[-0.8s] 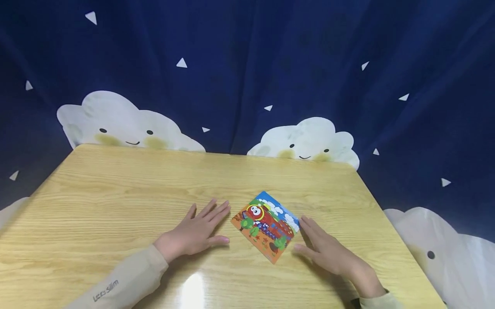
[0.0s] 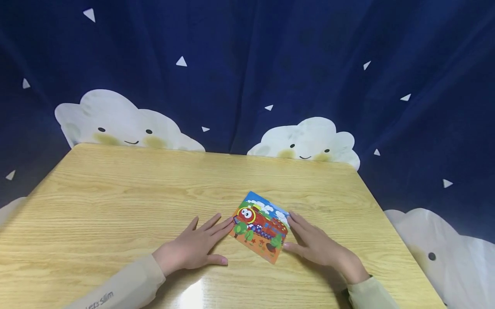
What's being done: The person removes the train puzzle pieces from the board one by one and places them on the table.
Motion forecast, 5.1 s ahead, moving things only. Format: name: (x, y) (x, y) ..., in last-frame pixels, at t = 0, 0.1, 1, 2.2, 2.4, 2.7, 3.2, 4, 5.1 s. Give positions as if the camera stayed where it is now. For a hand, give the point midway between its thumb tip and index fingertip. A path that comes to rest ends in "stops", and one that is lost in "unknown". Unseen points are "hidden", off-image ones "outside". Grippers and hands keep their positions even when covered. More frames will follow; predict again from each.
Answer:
train puzzle board: (260, 227) (258, 228) (237, 236) (230, 246) stops
puzzle piece with cloud and red roof: (278, 218) (275, 218) (253, 220) (246, 227) (246, 226) (246, 226) (247, 226) (246, 222) (318, 226)
puzzle piece with smoke and blue sky: (264, 209) (261, 211) (238, 217) (229, 225) stops
puzzle piece with sky and train chimney: (251, 203) (248, 205) (223, 216) (213, 226) stops
puzzle piece with red carriage windows: (273, 232) (271, 233) (252, 237) (244, 245) stops
puzzle piece with red boiler and wheels: (259, 225) (257, 226) (236, 235) (229, 245) stops
puzzle piece with train face: (245, 216) (243, 218) (219, 233) (211, 245) stops
left hand: (234, 241) (231, 245) (210, 276) (206, 288) (218, 279) (238, 263) stops
right hand: (288, 229) (286, 228) (265, 229) (256, 234) (256, 230) (256, 227) (254, 225) (254, 221) (321, 222)

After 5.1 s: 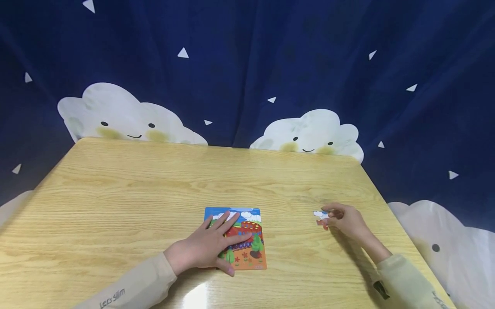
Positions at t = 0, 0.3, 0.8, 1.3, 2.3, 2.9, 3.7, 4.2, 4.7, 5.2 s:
puzzle piece with smoke and blue sky: (234, 215) (234, 215) (234, 215) (234, 215) (233, 217) (252, 216) (302, 215) stops
right hand: (325, 215) (324, 214) (309, 213) (256, 213) (235, 217) (259, 215) (306, 212) (304, 213) (276, 207) (235, 212)

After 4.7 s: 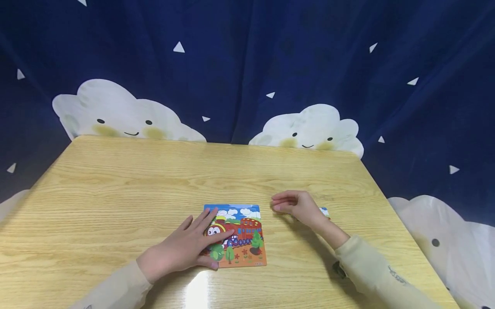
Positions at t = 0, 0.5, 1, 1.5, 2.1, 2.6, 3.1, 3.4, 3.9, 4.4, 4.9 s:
puzzle piece with sky and train chimney: (219, 215) (219, 215) (219, 215) (218, 215) (220, 213) (240, 214) (274, 209) (283, 211) stops
right hand: (276, 203) (234, 209) (230, 206) (223, 209) (223, 214) (244, 212) (275, 207) (285, 209) (287, 212) (281, 212) (258, 226)

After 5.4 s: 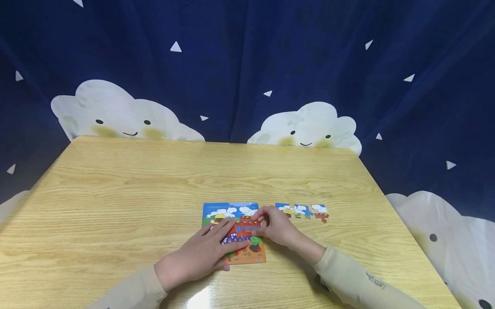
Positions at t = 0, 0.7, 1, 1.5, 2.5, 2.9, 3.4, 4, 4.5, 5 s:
puzzle piece with red carriage windows: (249, 229) (248, 227) (253, 226) (289, 227) (325, 229) stops
right hand: (255, 227) (253, 225) (260, 223) (295, 224) (332, 226) (331, 227) (323, 222) (262, 218) (246, 221) (241, 221)

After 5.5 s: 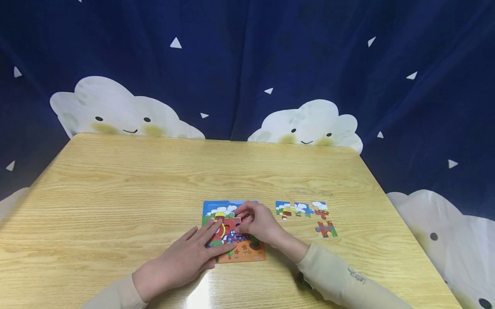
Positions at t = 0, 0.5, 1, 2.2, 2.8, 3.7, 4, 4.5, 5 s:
puzzle piece with red boiler and wheels: (231, 228) (232, 228) (247, 227) (302, 225) (304, 228) hidden hidden (306, 227) (306, 227)
right hand: (236, 222) (238, 223) (255, 223) (307, 221) (310, 225) (287, 220) (262, 219) (228, 218) (218, 218)

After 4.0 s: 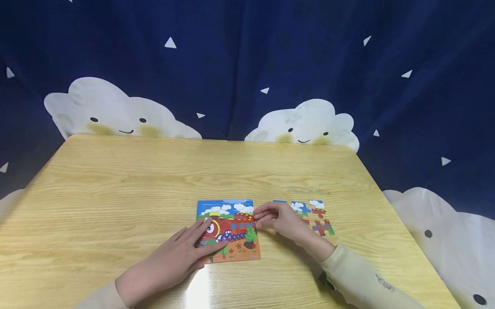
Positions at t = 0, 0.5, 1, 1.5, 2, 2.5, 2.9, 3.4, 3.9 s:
puzzle piece with train face: (210, 229) (210, 229) (210, 229) (202, 229) (202, 230) (216, 228) (243, 224) (274, 224) (282, 225)
left hand: (220, 251) (211, 250) stops
right hand: (259, 218) (226, 218) (215, 218) (209, 223) (208, 226) (223, 223) (251, 220) (280, 220) (289, 221)

